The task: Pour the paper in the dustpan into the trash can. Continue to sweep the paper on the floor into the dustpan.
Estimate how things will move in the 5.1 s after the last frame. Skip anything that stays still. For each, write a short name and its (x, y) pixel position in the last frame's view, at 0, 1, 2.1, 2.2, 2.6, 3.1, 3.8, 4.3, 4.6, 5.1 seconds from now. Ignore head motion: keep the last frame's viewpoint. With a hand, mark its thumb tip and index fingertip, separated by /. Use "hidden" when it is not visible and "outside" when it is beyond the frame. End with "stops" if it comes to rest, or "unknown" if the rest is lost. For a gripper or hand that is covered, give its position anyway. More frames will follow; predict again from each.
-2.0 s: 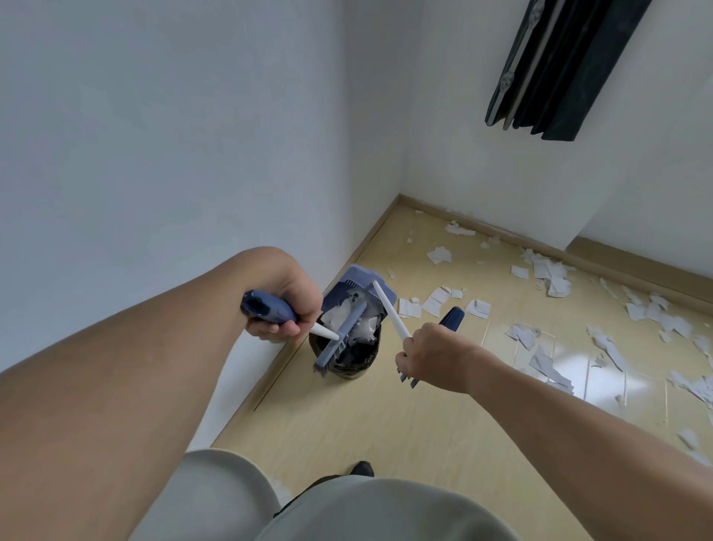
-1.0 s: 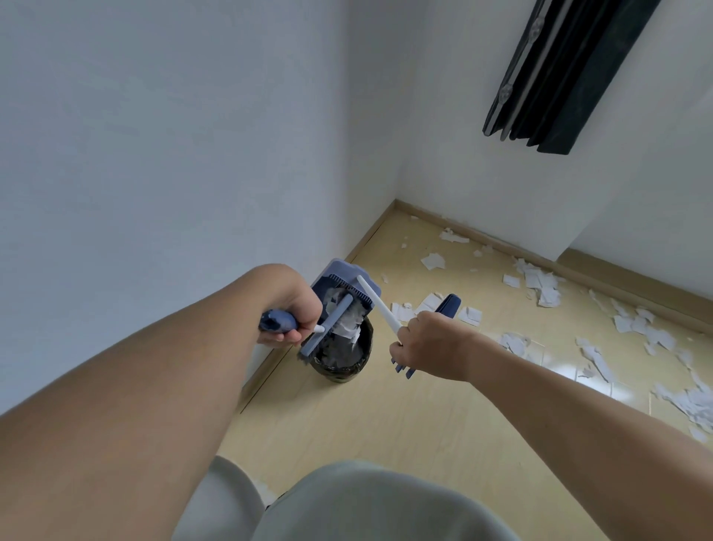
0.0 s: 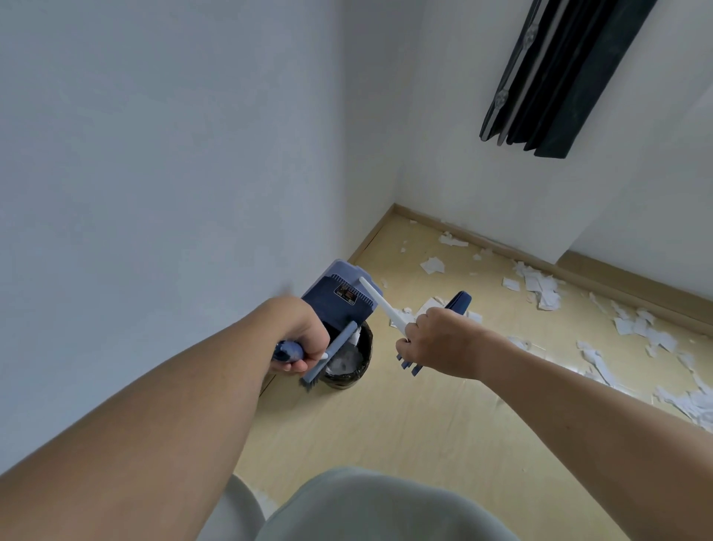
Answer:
blue broom with white shaft: (323, 356) (368, 302) (626, 402) (633, 395) (685, 415) (703, 455) outside outside outside outside
blue long-handled dustpan: (341, 294) (418, 285) (658, 501) (680, 497) outside outside outside outside outside outside
left hand: (296, 366)/(298, 366) (337, 318)/(339, 321) (590, 422)/(597, 425) (600, 413)/(607, 417) (654, 435)/(665, 439) (682, 483)/(698, 490) outside outside outside outside
right hand: (439, 340)/(430, 339) (470, 287)/(474, 290) outside outside outside outside outside outside outside outside

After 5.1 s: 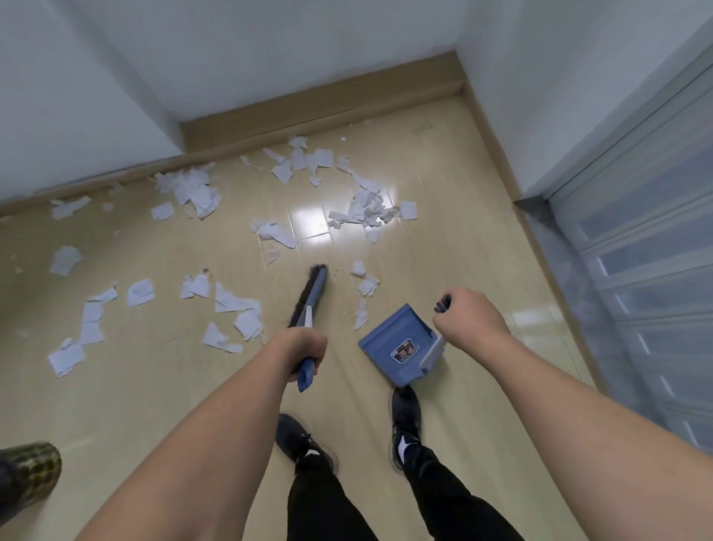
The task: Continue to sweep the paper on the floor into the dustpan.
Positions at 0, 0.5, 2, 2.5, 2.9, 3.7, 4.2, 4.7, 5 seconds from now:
blue broom with white shaft: (309, 315) (325, 285) (360, 358) (388, 375) (329, 382) (56, 408) (39, 412) (32, 310) (101, 342)
blue long-handled dustpan: (402, 346) (419, 309) (459, 346) (448, 346) (411, 366) (183, 355) (140, 359) (137, 316) (155, 315)
left hand: (303, 363)/(309, 368) (311, 336)/(304, 342) (311, 422)/(304, 414) (347, 446)/(341, 440) (296, 468)/(289, 453) (37, 480)/(45, 482) outside (11, 359)/(27, 359) (57, 400)/(67, 407)
right hand: (448, 318)/(442, 318) (455, 322)/(461, 322) (502, 359)/(505, 361) (483, 356)/(486, 357) (449, 372)/(443, 373) (222, 357)/(227, 357) (191, 356)/(182, 359) (187, 314)/(180, 315) (193, 301)/(192, 301)

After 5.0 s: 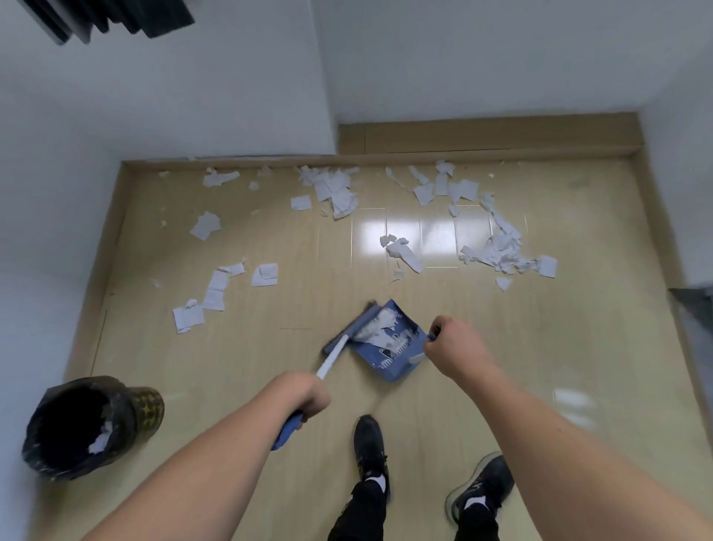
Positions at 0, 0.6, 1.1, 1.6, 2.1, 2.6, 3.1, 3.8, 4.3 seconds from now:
blue broom with white shaft: (335, 352) (340, 348) (441, 420) (575, 316) (654, 205) (664, 188) outside outside outside
blue long-handled dustpan: (389, 340) (431, 367) (510, 400) (702, 394) outside outside outside outside outside
pile of white paper scraps: (500, 252) (500, 252) (500, 252) (500, 252) (500, 252) (500, 252) outside outside outside
left hand: (301, 405)/(297, 409) (311, 406)/(306, 407) (393, 469)/(394, 470) (562, 386)/(570, 391) (632, 248)/(647, 248) (658, 228)/(671, 227) outside outside outside
right hand: (435, 339)/(433, 339) (478, 396)/(476, 397) (559, 421)/(551, 416) outside outside outside outside outside outside

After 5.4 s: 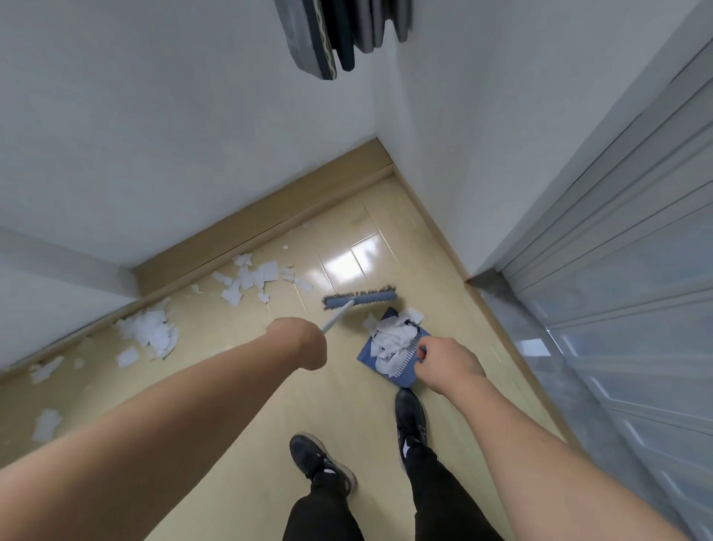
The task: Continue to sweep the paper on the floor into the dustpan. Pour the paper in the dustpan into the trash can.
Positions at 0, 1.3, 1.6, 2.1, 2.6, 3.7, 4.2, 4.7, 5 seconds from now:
blue broom with white shaft: (341, 312) (329, 363) (330, 365) (276, 424) outside outside outside outside outside
blue long-handled dustpan: (394, 349) (379, 353) (376, 350) (319, 388) (136, 499) outside outside outside outside
pile of white paper scraps: (392, 340) (386, 349) (383, 344) (340, 365) (201, 432) outside outside outside outside
left hand: (303, 349)/(302, 350) (276, 408)/(277, 406) (297, 419)/(297, 417) (246, 509)/(254, 491) outside outside outside outside outside
right hand: (427, 360)/(422, 360) (411, 356)/(410, 356) (408, 352)/(416, 349) (352, 383)/(358, 386) (178, 502)/(183, 491) outside outside outside outside

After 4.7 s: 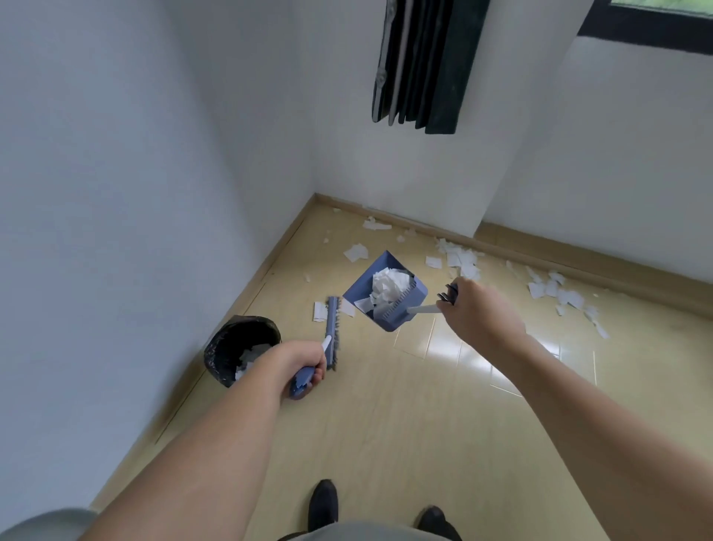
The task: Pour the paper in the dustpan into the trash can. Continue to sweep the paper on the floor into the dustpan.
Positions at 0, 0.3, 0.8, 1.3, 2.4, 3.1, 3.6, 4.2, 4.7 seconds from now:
blue broom with white shaft: (328, 342) (307, 368) (255, 393) (227, 394) (195, 370) (211, 364) (252, 340) (326, 284) (303, 209)
blue long-handled dustpan: (385, 292) (322, 278) (212, 312) (171, 324) (166, 352) (151, 358) (202, 274) (395, 263) (388, 235)
pile of white paper scraps: (388, 288) (322, 275) (205, 313) (166, 349) (246, 366) stops
left hand: (314, 377)/(318, 374) (293, 392)/(298, 391) (239, 420)/(238, 415) (212, 427)/(207, 421) (196, 424)/(187, 420) (212, 417)/(205, 412) (247, 385)/(245, 383) (319, 312)/(320, 306) (297, 231)/(300, 227)
right hand: (451, 300)/(461, 308) (387, 306)/(399, 309) (304, 357)/(296, 346) (273, 374)/(264, 375) (272, 381)/(279, 373) (309, 382)/(300, 369) (353, 360)/(351, 361) (415, 283)/(405, 284) (399, 216)/(393, 214)

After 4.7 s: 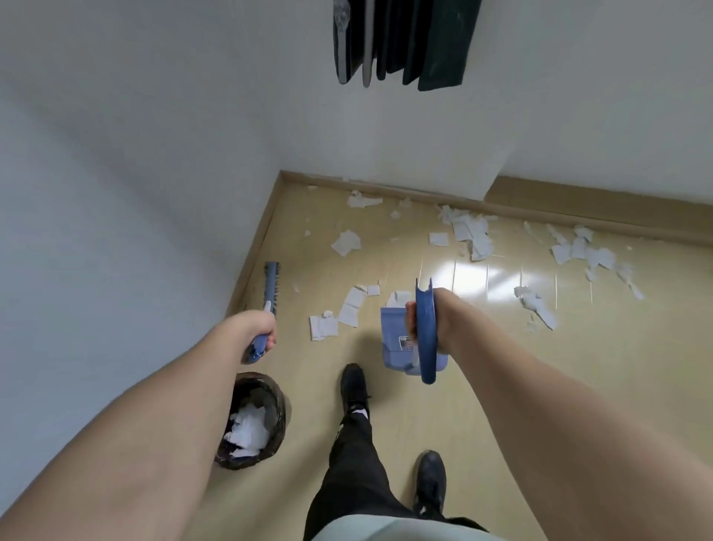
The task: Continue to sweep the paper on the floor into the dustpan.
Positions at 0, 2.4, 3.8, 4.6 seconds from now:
blue broom with white shaft: (269, 305) (436, 266) (294, 171) (297, 127)
blue long-handled dustpan: (408, 340) (494, 274) (368, 188) (357, 155)
cluster of white paper pieces: (345, 313) (493, 273) (372, 188) (358, 152)
left hand: (268, 340)/(271, 343) (420, 297)/(407, 296) (284, 195)/(284, 195) (284, 150)/(282, 158)
right hand: (419, 299)/(411, 306) (518, 288)/(517, 290) (392, 190)/(394, 191) (379, 151)/(381, 155)

